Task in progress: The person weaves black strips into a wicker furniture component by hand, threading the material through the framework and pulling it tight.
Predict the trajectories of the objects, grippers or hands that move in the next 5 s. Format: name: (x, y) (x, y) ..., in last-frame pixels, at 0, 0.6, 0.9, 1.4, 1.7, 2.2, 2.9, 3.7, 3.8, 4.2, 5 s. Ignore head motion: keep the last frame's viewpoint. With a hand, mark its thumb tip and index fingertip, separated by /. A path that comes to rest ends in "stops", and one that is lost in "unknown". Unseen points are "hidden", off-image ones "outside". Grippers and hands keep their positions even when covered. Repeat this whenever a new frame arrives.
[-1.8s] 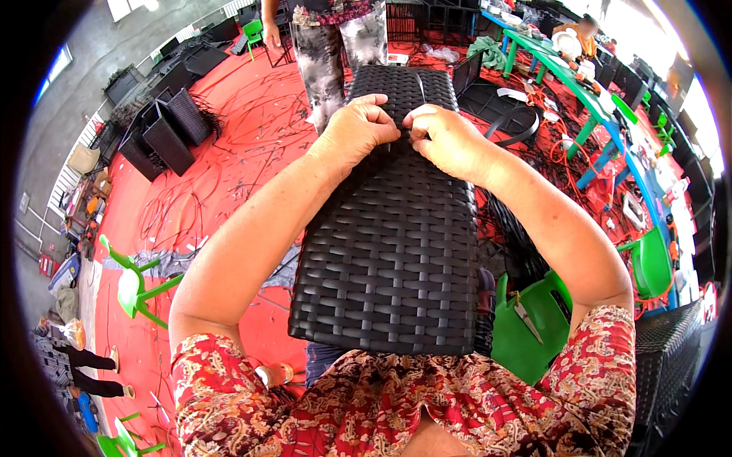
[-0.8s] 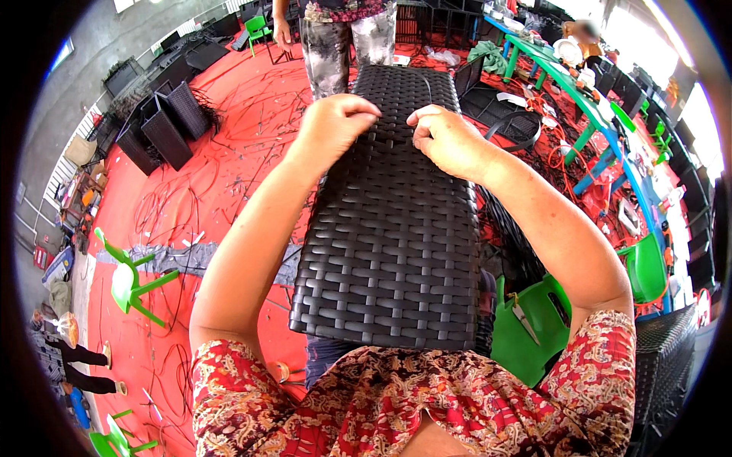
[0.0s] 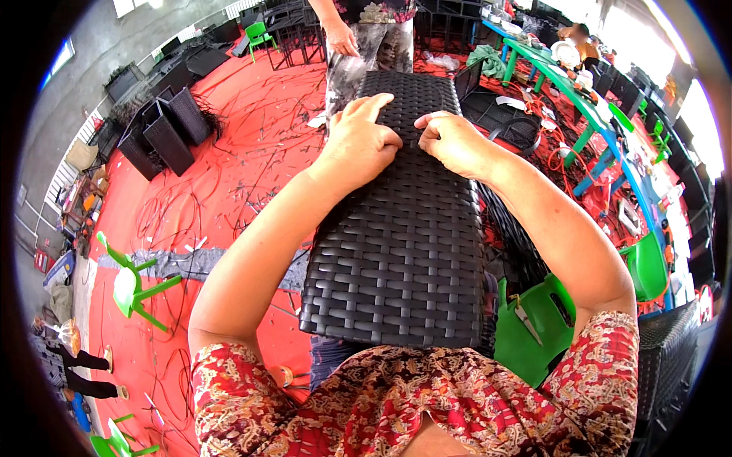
black woven wicker furniture piece: (400, 215) (421, 203) (455, 209) (455, 201) (444, 198) (450, 196) (469, 210) (449, 207) (451, 208) (453, 208) (445, 204)
black plastic weaving strip: (409, 137) (423, 136) (459, 136) (465, 128) (457, 129) (459, 125) (470, 138) (444, 143) (445, 143) (441, 137) (426, 132)
left hand: (389, 149)/(395, 141) (407, 146)/(413, 145) (446, 146)/(447, 139) (458, 130)/(459, 127) (450, 134)/(451, 131) (448, 113)/(448, 113) (443, 142)/(442, 132) (418, 146)/(414, 148) (425, 146)/(422, 148) (430, 140)/(431, 134) (418, 131)/(412, 120)
right hand: (423, 146)/(427, 149) (438, 146)/(435, 142) (452, 132)/(459, 135) (465, 128)/(474, 118) (457, 128)/(469, 113) (474, 122)/(473, 117) (479, 116)/(481, 131) (456, 139)/(460, 145) (458, 139)/(465, 146) (451, 138)/(469, 141) (436, 130)/(448, 137)

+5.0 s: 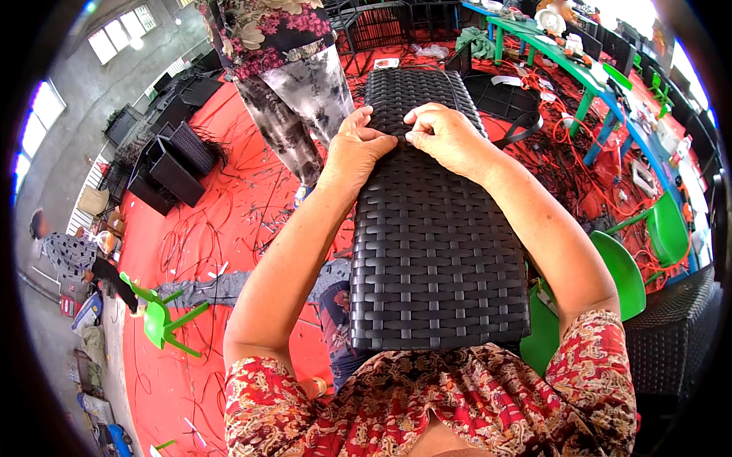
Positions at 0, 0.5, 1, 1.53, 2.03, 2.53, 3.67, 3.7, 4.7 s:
black woven wicker furniture piece: (432, 208) (428, 215) (429, 216) (431, 214) (408, 219) (406, 218) (403, 221) (402, 221) (385, 227)
black plastic weaving strip: (403, 139) (410, 148) (382, 142) (386, 143) (375, 151) (377, 154) (383, 156) (383, 157) (359, 159)
left hand: (394, 140)/(387, 129) (388, 145)/(387, 140) (363, 135)/(364, 131) (370, 147)/(378, 142) (360, 177)/(365, 161) (358, 180)/(361, 162) (370, 176)/(375, 162) (369, 172)/(374, 161) (349, 165)/(354, 162)
right hand: (411, 136)/(424, 140) (461, 90)/(453, 91) (441, 105)/(435, 110) (382, 131)/(389, 134) (375, 136)/(384, 128) (390, 145)/(390, 136) (385, 150)/(391, 151) (385, 150)/(391, 151) (359, 146)/(368, 149)

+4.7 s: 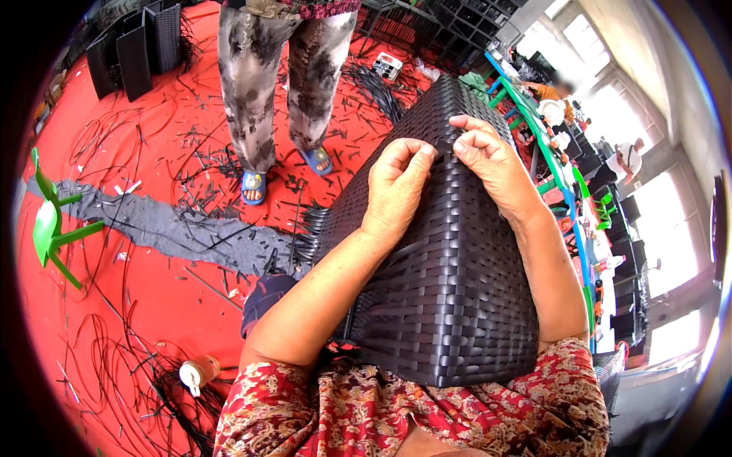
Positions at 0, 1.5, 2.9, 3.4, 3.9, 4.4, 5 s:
black woven wicker furniture piece: (435, 234) (454, 248) (457, 254) (450, 252) (447, 250) (447, 247) (452, 246)
black plastic weaving strip: (444, 155) (497, 195) (493, 196) (490, 193) (478, 188) (471, 188) hidden
left hand: (430, 155)/(431, 154) (488, 204)/(493, 199) (486, 199)/(481, 198) (479, 191)/(482, 195) (464, 187)/(466, 183) (449, 181)/(452, 178) (366, 206)/(367, 194)
right hand: (458, 146)/(456, 153) (509, 183)/(518, 188) (505, 189)/(500, 195) (505, 185)/(496, 191) (510, 174)/(506, 164) (525, 174)/(518, 155) (513, 234)/(516, 205)

